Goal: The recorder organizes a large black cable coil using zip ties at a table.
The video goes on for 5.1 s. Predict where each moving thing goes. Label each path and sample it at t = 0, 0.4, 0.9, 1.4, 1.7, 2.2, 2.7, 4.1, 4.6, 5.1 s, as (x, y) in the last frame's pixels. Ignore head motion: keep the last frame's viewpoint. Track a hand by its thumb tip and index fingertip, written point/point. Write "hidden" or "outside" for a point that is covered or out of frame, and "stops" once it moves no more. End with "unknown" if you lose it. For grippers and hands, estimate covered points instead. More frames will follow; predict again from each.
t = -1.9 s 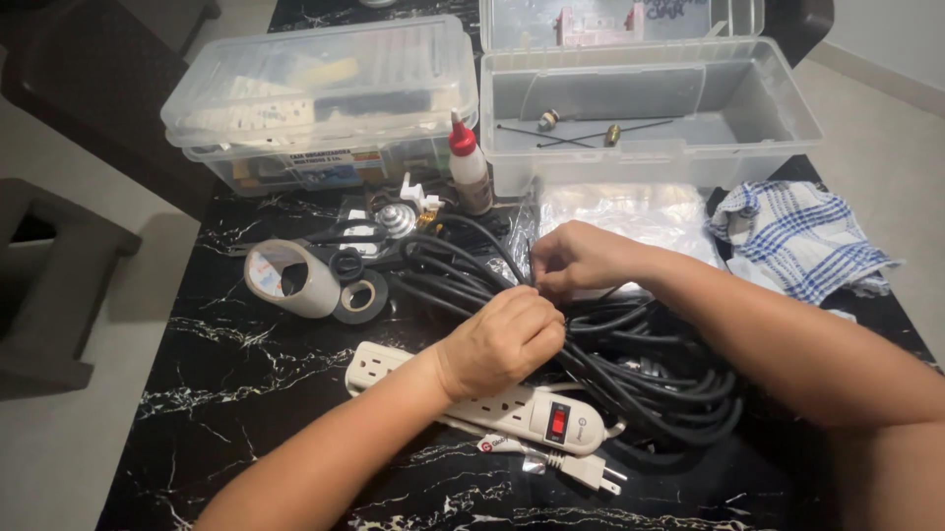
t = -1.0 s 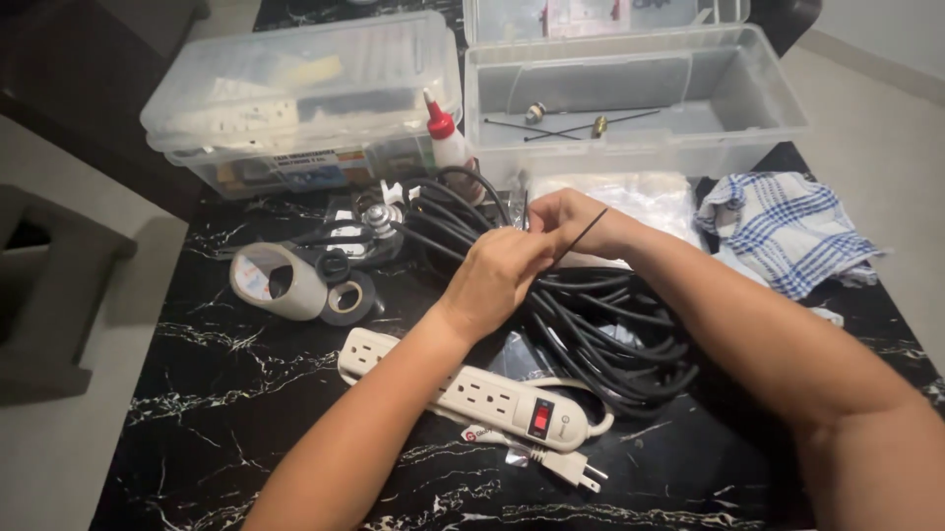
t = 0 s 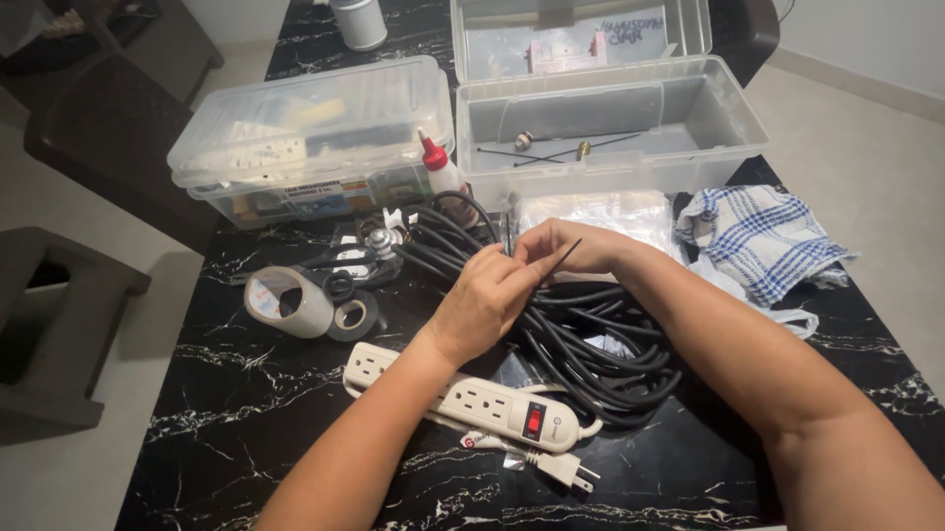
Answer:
black zip tie: (552, 270) (556, 271) (550, 251) (542, 259) (543, 258) (546, 259) (547, 262) (546, 261) (547, 264) (545, 271)
left hand: (528, 287)/(550, 263) (527, 307)/(531, 288) (531, 274)/(526, 268) (516, 270)/(512, 263) (520, 273)/(516, 267) (521, 276)/(520, 270) (522, 279)/(521, 273) (523, 287)/(518, 274) stops

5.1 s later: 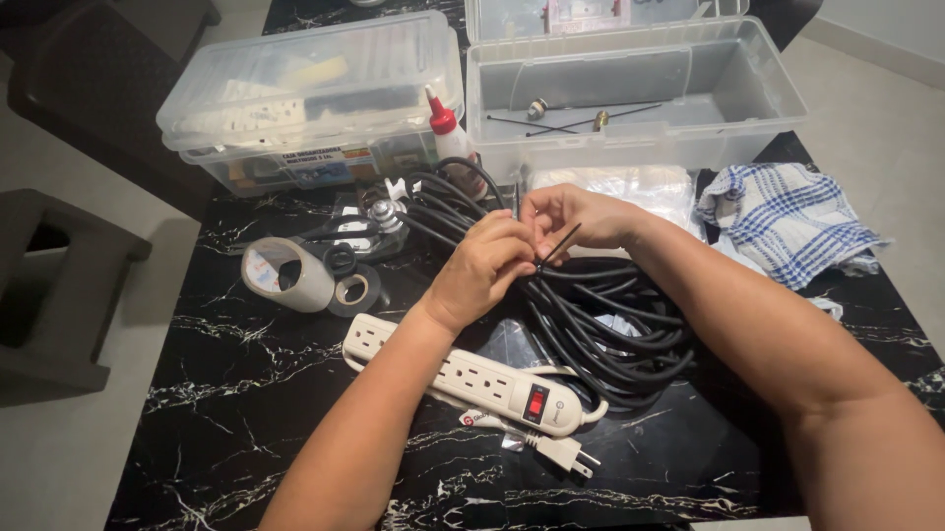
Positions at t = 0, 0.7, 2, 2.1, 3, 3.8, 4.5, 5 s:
left hand: (533, 270)/(527, 258) (534, 257)/(531, 253) (529, 256)/(530, 243) stops
right hand: (538, 256)/(531, 238) (517, 237)/(527, 241) (538, 252)/(532, 253) (538, 251)/(535, 251) (540, 255)/(539, 240) stops

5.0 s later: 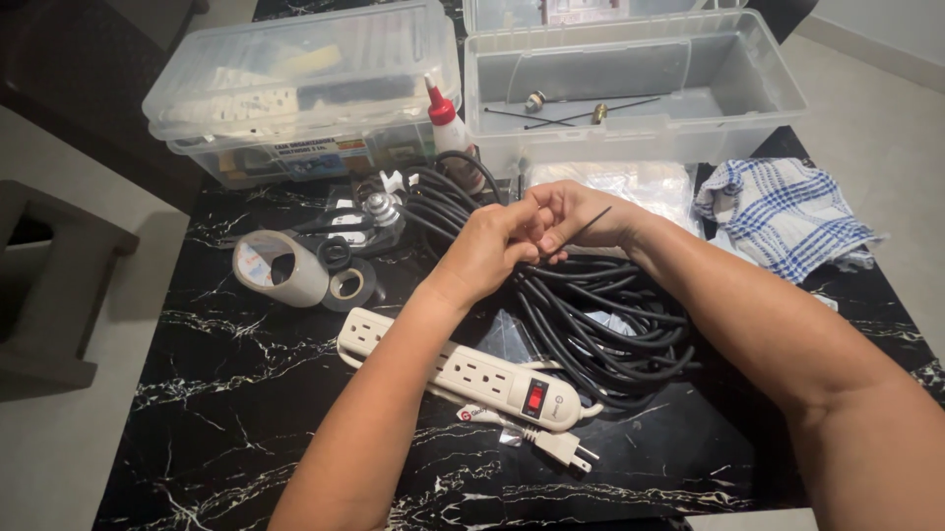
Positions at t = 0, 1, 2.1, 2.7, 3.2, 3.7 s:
black zip tie: (570, 237) (553, 229) (545, 235) (551, 228) stops
right hand: (543, 246)/(530, 228) (548, 256)/(537, 249) (535, 244)/(528, 243) (543, 246)/(533, 243) (543, 250)/(546, 216) (548, 250)/(551, 217)

